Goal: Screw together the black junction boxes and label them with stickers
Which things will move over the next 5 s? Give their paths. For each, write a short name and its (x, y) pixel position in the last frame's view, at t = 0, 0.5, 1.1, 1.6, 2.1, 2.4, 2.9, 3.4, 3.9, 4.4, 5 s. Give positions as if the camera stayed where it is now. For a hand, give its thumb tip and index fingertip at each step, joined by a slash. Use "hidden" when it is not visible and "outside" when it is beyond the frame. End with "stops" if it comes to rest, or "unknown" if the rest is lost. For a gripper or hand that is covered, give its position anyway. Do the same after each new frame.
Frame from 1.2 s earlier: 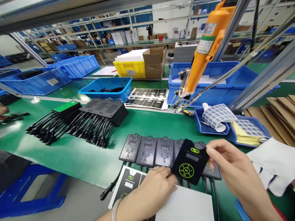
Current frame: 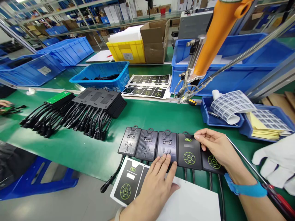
white sticker backing sheet: (165, 195) (166, 193) (166, 193) (166, 194) (167, 196) (170, 207) (165, 204) (152, 215) (167, 195) (166, 196) (166, 197)
black and green sticker: (144, 181) (144, 180) (144, 180) (145, 180) (148, 197) (148, 206) outside (151, 219) (166, 149) stops
black and green sticker: (128, 182) (129, 182) (129, 182) (129, 181) (125, 173) (125, 213) outside outside hidden hidden hidden
left hand: (178, 185)/(176, 164) (179, 186)/(179, 165) (178, 186)/(179, 164) (179, 186)/(180, 164) (154, 203)/(158, 169) (153, 183)/(154, 189) (150, 202)/(152, 212) (151, 176)/(155, 176) (153, 172)/(155, 160) stops
right hand: (193, 134)/(194, 137) (192, 135)/(193, 136) (191, 136)/(192, 137) (191, 137)/(191, 138) (190, 154)/(188, 152) (166, 199)/(162, 198) unknown

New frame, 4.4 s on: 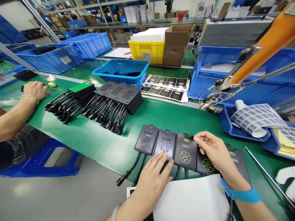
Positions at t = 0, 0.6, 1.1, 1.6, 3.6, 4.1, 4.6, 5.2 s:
white sticker backing sheet: (184, 200) (184, 200) (184, 198) (184, 197) (205, 178) (210, 16) hidden hidden
black and green sticker: hidden hidden hidden hidden outside (264, 215) (246, 180) (163, 145)
left hand: (168, 172)/(172, 161) (169, 172)/(173, 161) (170, 173)/(175, 162) (171, 173)/(174, 162) (190, 168)/(190, 158) (202, 48)/(201, 47) (151, 135)/(156, 121) (146, 164)/(150, 151)

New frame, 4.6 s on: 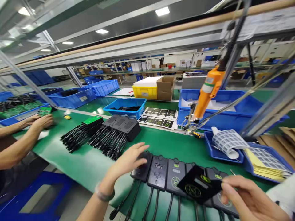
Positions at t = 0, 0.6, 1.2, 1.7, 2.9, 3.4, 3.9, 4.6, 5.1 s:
black and green sticker: (199, 183) (153, 167) (152, 167) (153, 167) (155, 169) stops
black and green sticker: hidden hidden hidden hidden hidden hidden hidden (164, 143) (166, 131)
white sticker backing sheet: hidden hidden hidden hidden (158, 122) (158, 122) (158, 121) (159, 142) (157, 154)
left hand: (145, 159)/(150, 146) (141, 193)/(145, 177) (141, 193)/(148, 183) (141, 192)/(149, 184) (140, 191)/(149, 184) (155, 146)/(157, 145) (164, 126)/(163, 126) (158, 133)/(164, 128) (172, 156)/(168, 160)
right hand: (222, 184)/(223, 180) (163, 155)/(167, 159) (163, 157)/(166, 160) (163, 158)/(166, 160) (164, 161)/(166, 162) (176, 162)/(176, 164) (178, 162)/(179, 168) (170, 142)/(167, 137) (187, 155)/(176, 152)

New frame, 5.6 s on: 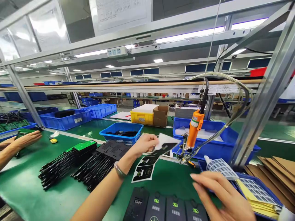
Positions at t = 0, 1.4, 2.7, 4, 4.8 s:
black and green sticker: (166, 147) hidden (128, 196) stops
white sticker backing sheet: (151, 160) (158, 146) stops
left hand: (161, 141)/(156, 143) (137, 171)/(139, 163) outside outside outside

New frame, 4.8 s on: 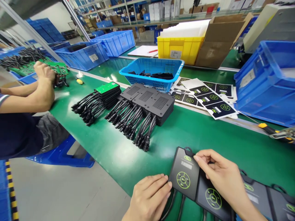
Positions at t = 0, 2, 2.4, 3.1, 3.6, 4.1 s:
black and green sticker: (185, 173) (199, 182) stops
white work glove: hidden outside outside (264, 215) (191, 188) outside

